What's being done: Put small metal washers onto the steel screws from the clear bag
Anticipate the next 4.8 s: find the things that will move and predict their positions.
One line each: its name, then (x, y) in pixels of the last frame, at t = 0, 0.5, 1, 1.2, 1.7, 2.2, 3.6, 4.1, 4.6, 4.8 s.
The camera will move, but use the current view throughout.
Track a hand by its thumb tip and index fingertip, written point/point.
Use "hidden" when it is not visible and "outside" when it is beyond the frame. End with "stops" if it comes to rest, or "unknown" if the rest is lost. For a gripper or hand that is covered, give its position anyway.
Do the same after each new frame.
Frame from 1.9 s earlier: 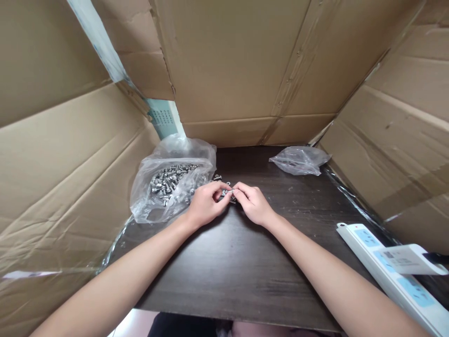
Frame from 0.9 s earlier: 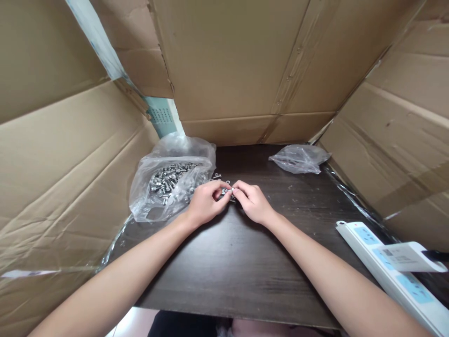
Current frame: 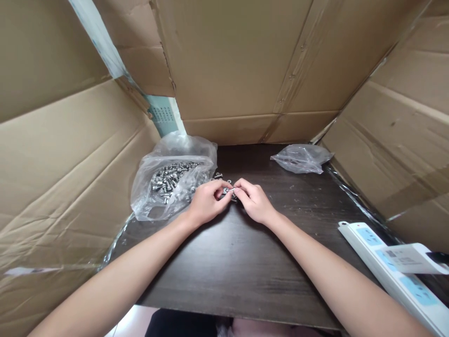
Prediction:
right hand: (234, 189)/(234, 194) (234, 187)/(235, 196) (234, 186)/(240, 198) (233, 186)/(241, 198) (234, 185)/(241, 198) (236, 184)/(239, 194) (233, 190)/(231, 186) stops

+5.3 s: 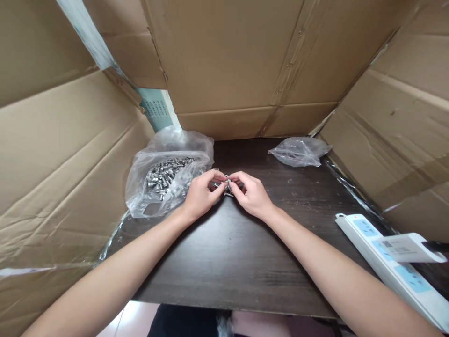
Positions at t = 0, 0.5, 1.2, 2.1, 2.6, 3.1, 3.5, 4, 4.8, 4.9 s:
left hand: (226, 184)/(226, 181) (228, 184)/(224, 187) (231, 185)/(222, 186) (230, 185)/(224, 183) (230, 187)/(224, 181) (231, 187)/(225, 179) (231, 187)/(224, 177) (230, 186)/(222, 175) stops
right hand: (231, 184)/(228, 183) (234, 180)/(233, 189) (234, 180)/(236, 192) (234, 181)/(233, 190) (233, 183)/(233, 188) (235, 183)/(234, 189) (234, 182)/(236, 192) (234, 184)/(233, 188) stops

